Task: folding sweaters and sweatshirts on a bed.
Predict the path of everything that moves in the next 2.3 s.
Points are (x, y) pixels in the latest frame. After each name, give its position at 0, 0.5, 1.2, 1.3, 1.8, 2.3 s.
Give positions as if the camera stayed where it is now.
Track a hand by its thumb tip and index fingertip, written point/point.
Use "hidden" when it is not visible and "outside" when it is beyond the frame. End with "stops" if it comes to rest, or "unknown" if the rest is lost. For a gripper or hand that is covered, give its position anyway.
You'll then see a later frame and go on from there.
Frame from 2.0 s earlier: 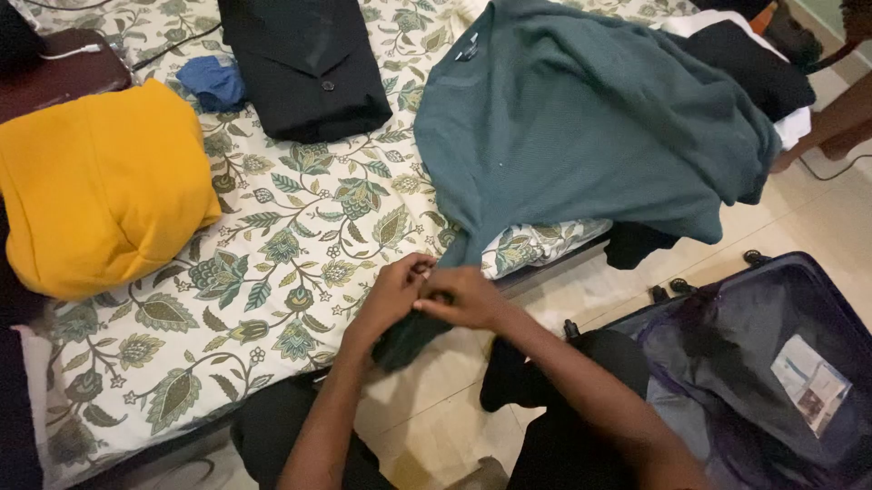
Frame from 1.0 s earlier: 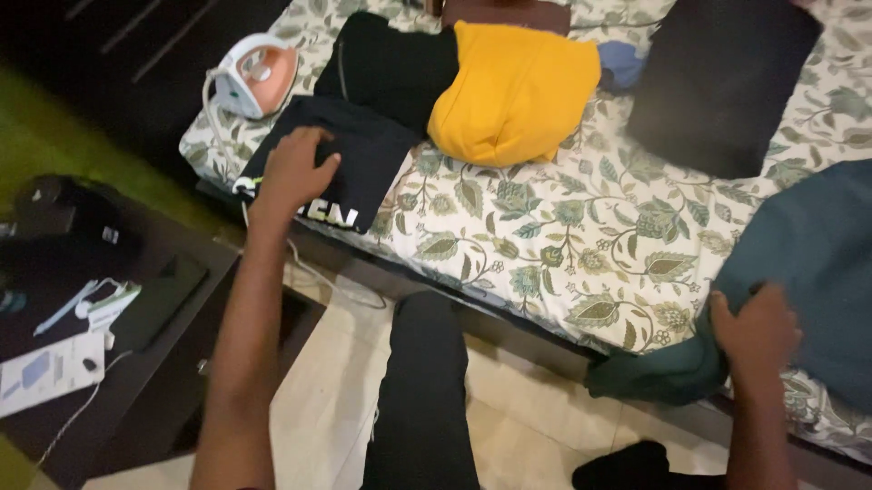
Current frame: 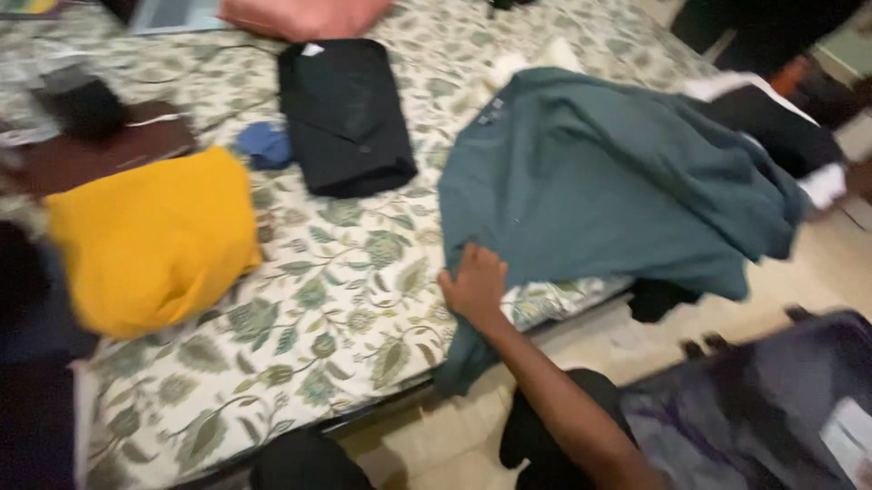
black quarter-zip sweater: hidden hidden (410, 386) (430, 421) (354, 369) (382, 362)
right hand: (440, 272)/(467, 252) (426, 282)/(450, 259) (461, 274)/(469, 267) (467, 264)/(478, 267) (445, 298)/(441, 313) (432, 331)/(419, 304)

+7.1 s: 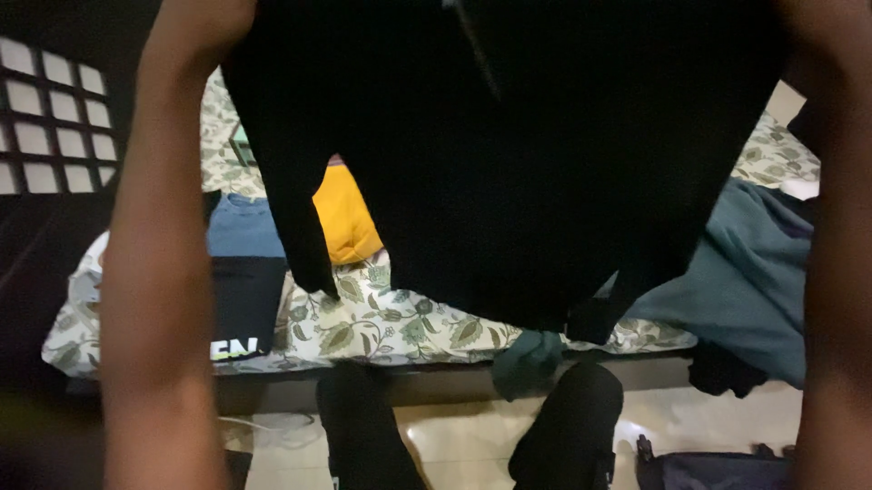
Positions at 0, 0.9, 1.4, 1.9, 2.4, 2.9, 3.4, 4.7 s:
black quarter-zip sweater: (497, 150) (485, 293) (476, 326) (482, 313) (483, 326) (494, 343) (493, 332) (499, 330)
left hand: (275, 17)/(282, 6) (403, 259)/(400, 251) (379, 284)/(384, 284) (393, 300)/(388, 294) (387, 337)/(379, 328) (441, 314)/(448, 308) (458, 315)/(455, 310) (439, 316)/(446, 309)
right hand: (794, 95)/(776, 82) (560, 257)/(556, 242) (598, 297)/(585, 291) (559, 297)/(571, 292) (554, 304)/(569, 296) (433, 346)/(437, 332) (450, 352)/(448, 345) (444, 341)/(471, 322)

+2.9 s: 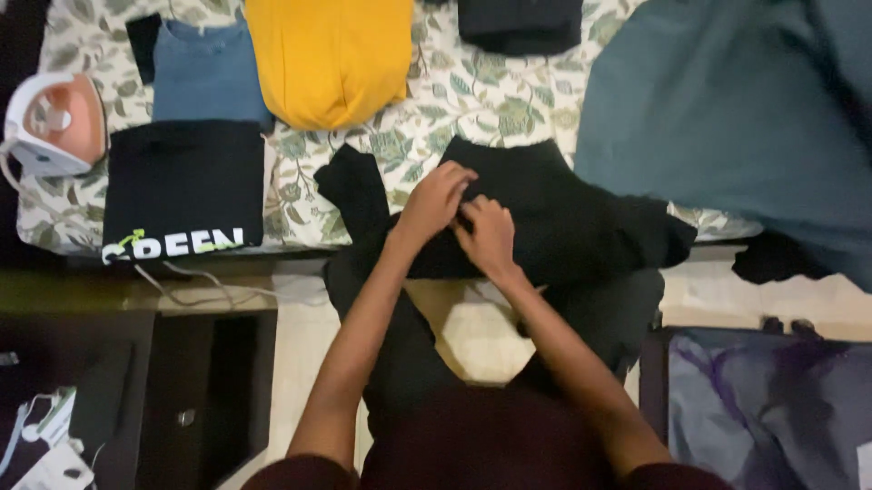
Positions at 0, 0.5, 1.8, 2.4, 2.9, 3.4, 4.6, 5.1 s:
black quarter-zip sweater: (525, 218) (525, 204) (532, 202) (512, 205) (508, 212) (501, 213) (493, 207) (495, 206)
left hand: (462, 182)/(470, 174) (482, 181)/(478, 174) (459, 182)/(467, 173) (469, 194)/(469, 176) (500, 218)/(503, 203) (472, 237)/(466, 230) (481, 267)/(453, 238) (451, 212)/(427, 190)
right hand: (452, 220)/(457, 203) (473, 227)/(471, 221) (465, 215)/(498, 193) (550, 267)/(558, 256) (569, 250)/(575, 246) (597, 253)/(580, 237) (519, 234)/(517, 210) (554, 196)/(572, 184)

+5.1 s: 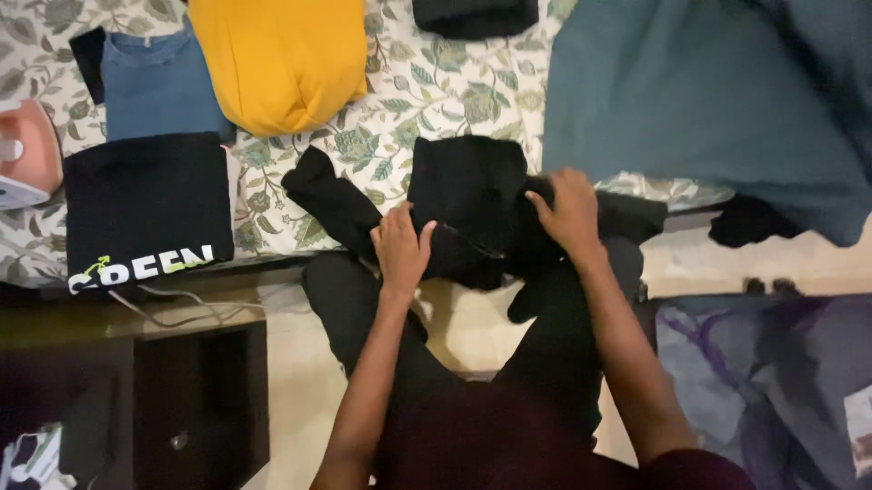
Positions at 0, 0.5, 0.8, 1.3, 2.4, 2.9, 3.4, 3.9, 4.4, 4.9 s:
black quarter-zip sweater: (474, 211) (485, 182) (471, 162) (479, 161) (473, 164) (474, 158) (476, 155) (485, 150) (476, 146) (476, 147)
left hand: (431, 221)/(405, 202) (365, 113)/(360, 99) (416, 120)/(395, 97) (460, 221)/(432, 200) (464, 155)/(456, 153) (471, 157)/(462, 158) (470, 158)/(461, 162) (457, 169)/(451, 171) (312, 216)/(302, 180) (200, 221)/(193, 208)
right hand: (531, 195)/(548, 182) (626, 93)/(649, 84) (553, 80)/(578, 67) (466, 173)/(469, 149) (466, 146)/(464, 139) (452, 62)/(453, 62) (472, 64)/(478, 45) (620, 209)/(649, 196) (603, 211)/(613, 211) (770, 197)/(755, 185)

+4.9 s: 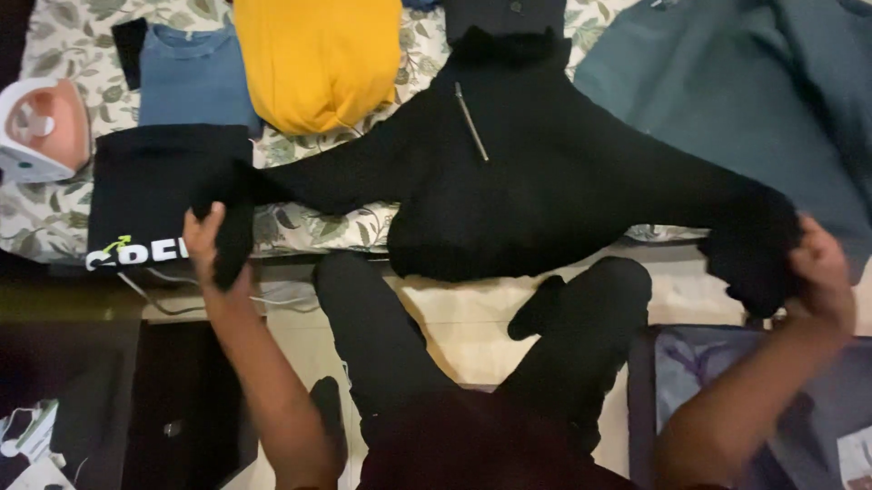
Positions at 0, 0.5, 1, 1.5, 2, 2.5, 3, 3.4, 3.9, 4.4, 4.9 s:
black quarter-zip sweater: (504, 166) (511, 164) (482, 173) (496, 267) (490, 281) (514, 230) (557, 255) (569, 371) (505, 173) (493, 172) (492, 161)
left hand: (227, 211)/(222, 197) (363, 202)/(320, 185) (545, 132)/(518, 113) (664, 286)/(682, 273) (587, 211)/(597, 203) (506, 108)/(528, 90) (346, 218)/(347, 206) (337, 301)/(340, 291) (431, 181)/(421, 149) (428, 190)/(418, 162) (424, 188)/(416, 164)
right hand: (793, 244)/(779, 231) (588, 249)/(606, 207) (569, 306)/(562, 287) (616, 219)/(622, 196) (521, 347)/(527, 308) (549, 289)/(567, 274) (734, 270)/(749, 263) (835, 363)/(848, 346) (571, 167)/(593, 141) (586, 138)/(605, 110) (571, 53)/(581, 58)

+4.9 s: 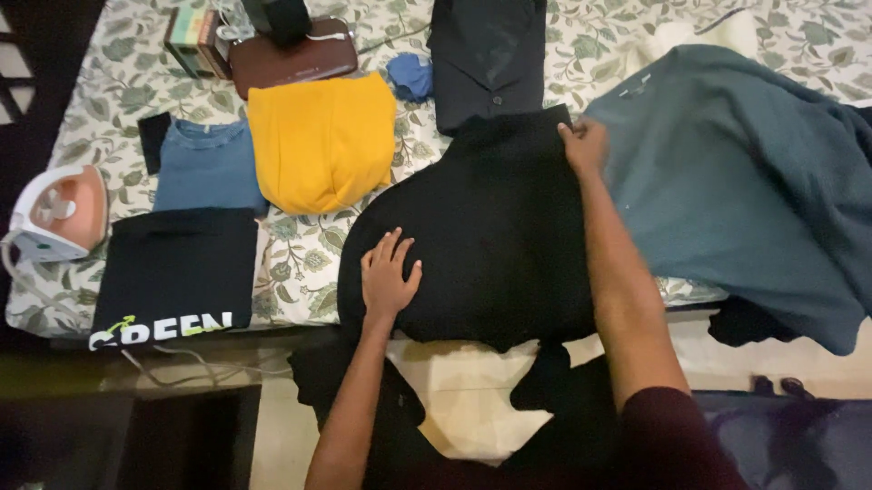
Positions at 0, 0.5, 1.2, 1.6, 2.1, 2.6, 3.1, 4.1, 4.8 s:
black quarter-zip sweater: (484, 231) (480, 237) (481, 239) (484, 237) (509, 245) (510, 248) (507, 243) (500, 236) (504, 235)
left hand: (418, 261)/(410, 238) (417, 263)/(410, 241) (416, 264)/(409, 241) (415, 264)/(408, 241) (366, 307)/(337, 298) (346, 291)/(339, 286) (412, 307)/(397, 303) (583, 195)/(570, 194) (579, 161)/(570, 164)
right hand: (554, 130)/(563, 134) (507, 164)/(513, 145) (442, 166)/(454, 132) (564, 209)/(567, 206) (587, 328)/(626, 321) (681, 334)/(693, 331) (548, 326)/(555, 309) (658, 267)/(669, 260) (642, 268)/(648, 258)

